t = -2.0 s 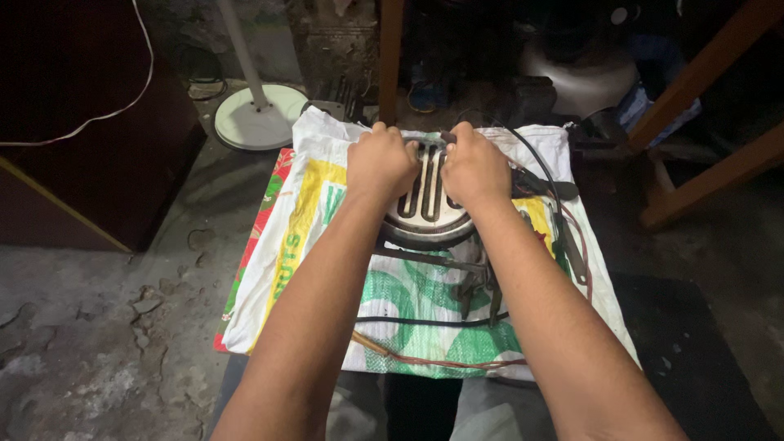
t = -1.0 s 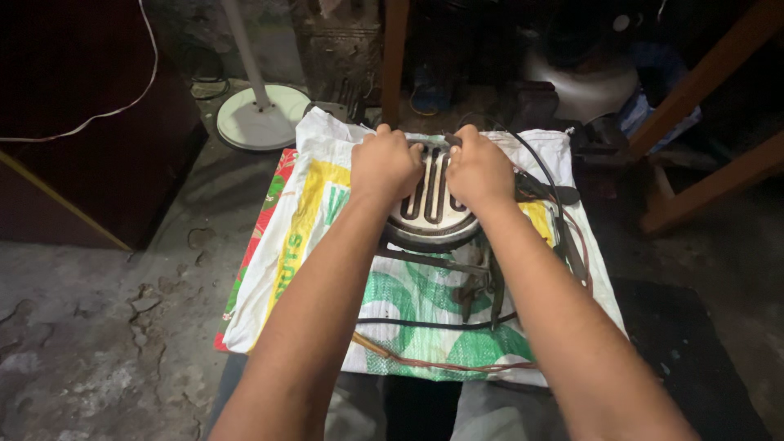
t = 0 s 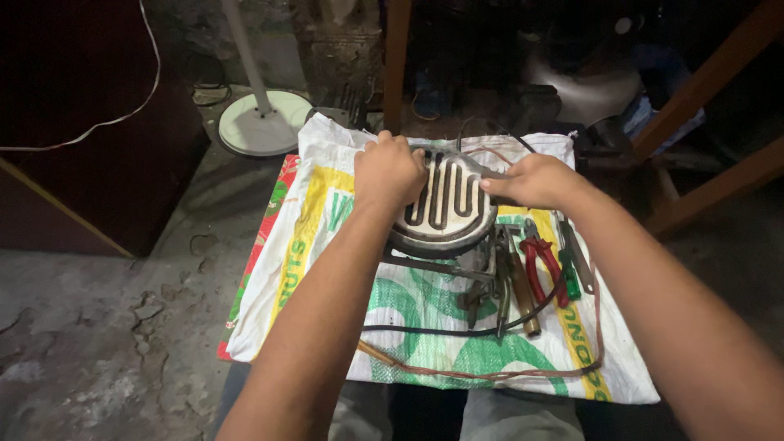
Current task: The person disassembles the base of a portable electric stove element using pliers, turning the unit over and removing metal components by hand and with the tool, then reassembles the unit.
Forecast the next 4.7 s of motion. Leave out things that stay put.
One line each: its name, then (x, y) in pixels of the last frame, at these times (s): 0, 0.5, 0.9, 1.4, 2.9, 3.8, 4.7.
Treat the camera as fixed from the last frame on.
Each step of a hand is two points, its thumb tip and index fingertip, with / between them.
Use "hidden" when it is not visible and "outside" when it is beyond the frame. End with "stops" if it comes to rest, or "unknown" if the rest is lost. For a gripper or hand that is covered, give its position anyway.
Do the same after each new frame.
red-handled pliers: (540, 261) (540, 261) (540, 261) (540, 261) (548, 261) (553, 222) (555, 216)
right hand: (478, 188)/(508, 182) (475, 193)/(513, 209) (476, 191)/(510, 206) (501, 206)/(507, 216) (525, 251)/(530, 235) (556, 242)/(551, 235) (589, 247)/(552, 239)

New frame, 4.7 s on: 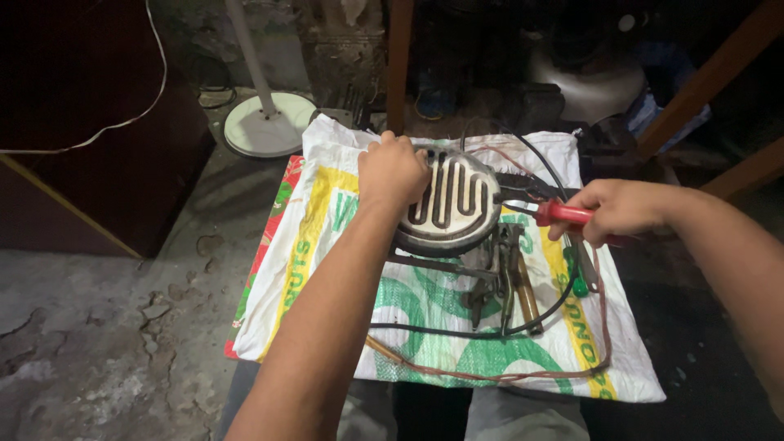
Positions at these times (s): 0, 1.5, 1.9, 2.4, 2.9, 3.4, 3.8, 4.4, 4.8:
red-handled pliers: (557, 214) (547, 215) (548, 218) (546, 220) (551, 220) (548, 229) (544, 242) stops
thin dark wire: hidden hidden hidden hidden hidden (416, 294) (416, 294) (461, 102) (409, 84)
left hand: (423, 153)/(405, 155) (422, 151)/(404, 153) (423, 154)/(404, 154) (422, 152)/(405, 154) (422, 153)/(406, 156) (422, 153)/(405, 152) (423, 154)/(404, 151) (409, 145)/(394, 137) (366, 130)/(376, 138)
right hand: (593, 245)/(555, 237) (548, 256)/(549, 222) (547, 259)/(569, 245) (550, 254)/(544, 215) (568, 245)/(564, 219) (551, 260)/(565, 228) (527, 192)/(520, 158) (499, 124)/(493, 109) (503, 145)/(509, 125)

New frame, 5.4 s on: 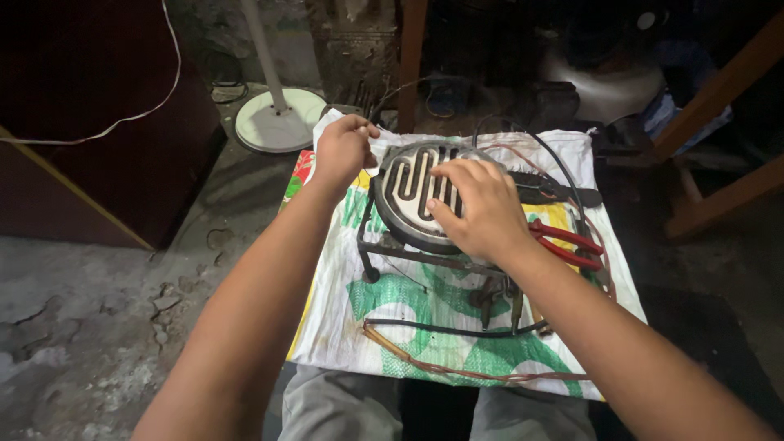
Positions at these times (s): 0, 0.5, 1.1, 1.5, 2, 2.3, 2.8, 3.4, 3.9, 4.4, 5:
thin dark wire: (419, 81) (385, 128) (478, 54) (496, 147) (506, 115) (601, 124) (614, 183) hidden hidden hidden hidden
left hand: (365, 130)/(377, 137) (364, 139)/(376, 141) (411, 97)/(425, 105) (447, 158)/(462, 147) (451, 117)/(450, 126) (452, 148)/(434, 142) stops
right hand: (433, 205)/(437, 177) (429, 209)/(431, 184) (477, 266)/(457, 268) (528, 162)/(539, 157) (540, 144)/(543, 130) (606, 125)/(617, 116) (604, 215)/(625, 200) (669, 192)/(677, 191) (536, 242)/(532, 228) (540, 258)/(518, 239) (572, 183)/(565, 173)

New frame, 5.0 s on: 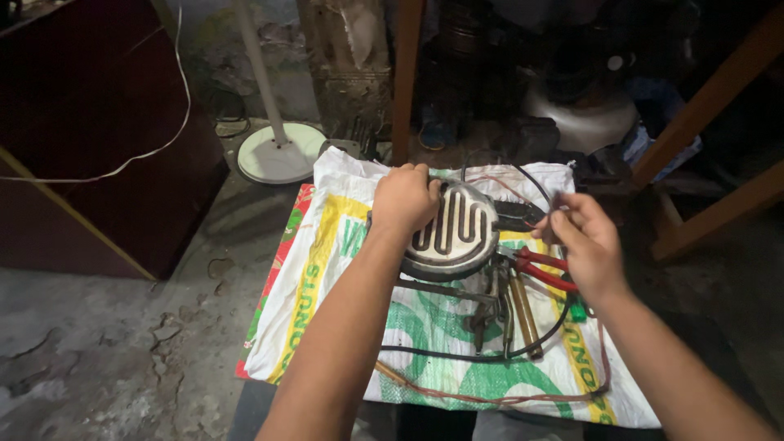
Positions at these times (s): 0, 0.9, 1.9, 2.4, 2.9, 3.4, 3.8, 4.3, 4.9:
right hand: (550, 215)/(543, 207) (486, 263)/(463, 240) (502, 257)/(483, 239) (504, 249)/(480, 237) (515, 243)/(493, 238) (502, 249)/(485, 244) (510, 255)/(487, 241) (504, 266)/(478, 251) (512, 245)/(494, 229)

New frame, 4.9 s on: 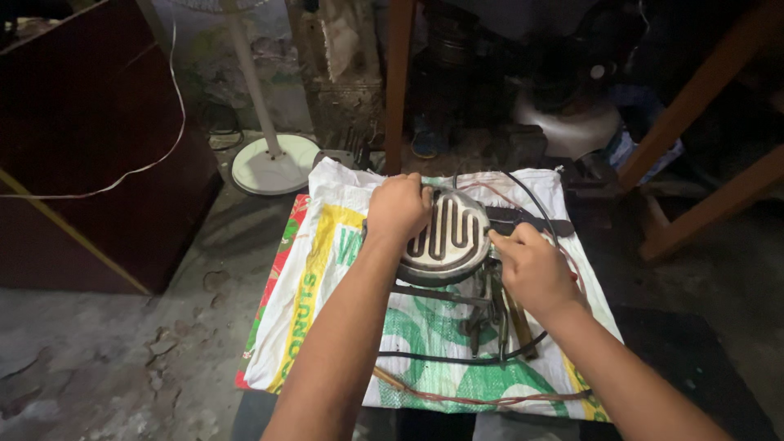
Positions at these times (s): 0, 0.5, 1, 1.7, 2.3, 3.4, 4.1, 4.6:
portable electric stove: (436, 238) (436, 238) (436, 238) (428, 235) (421, 233) (425, 238) stops
left hand: (429, 187)/(416, 191) (432, 189)/(416, 190) (451, 207)/(431, 180) (481, 277)/(468, 203) (454, 279)/(465, 203) (464, 282)/(462, 206) (443, 216)/(408, 182) (407, 192)/(385, 182)
right hand: (505, 249)/(487, 233) (512, 249)/(509, 240) (515, 259)/(513, 248) stops

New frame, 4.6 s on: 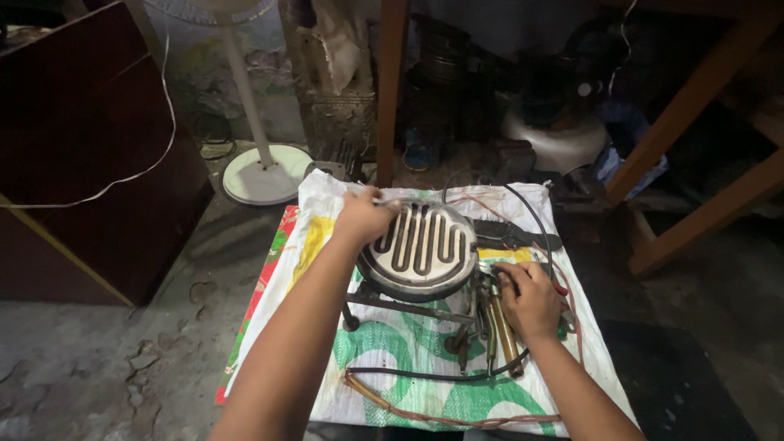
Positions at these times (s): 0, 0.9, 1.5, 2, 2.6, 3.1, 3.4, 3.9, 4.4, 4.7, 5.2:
portable electric stove: (418, 252) (420, 254) (419, 255) (413, 247) (441, 229) (427, 226) (420, 228) (414, 226) (416, 219) (418, 224) (408, 228)
olive-handled metal pliers: (486, 325) (486, 325) (486, 325) (486, 325) (486, 325) (486, 325) (486, 325) (501, 320) (517, 313) (519, 331) (480, 298)
left hand: (396, 205)/(375, 194) (392, 203)/(361, 204) (426, 265)/(417, 219) (371, 281)/(397, 249) (404, 216)/(418, 193) (388, 206)/(399, 184) (390, 207)/(395, 183) (394, 203)/(386, 185) (401, 196)/(397, 174) (416, 193)/(401, 184) (389, 175)/(386, 173)
right hand: (502, 276)/(499, 265) (486, 290)/(485, 278) (478, 311)/(479, 299) (444, 317)/(440, 300) (510, 238)/(487, 230) (495, 212)/(480, 227) (455, 350)/(455, 337) (471, 379)/(475, 360) (526, 352)/(527, 326) (552, 374)/(544, 353) (495, 357)/(475, 330)

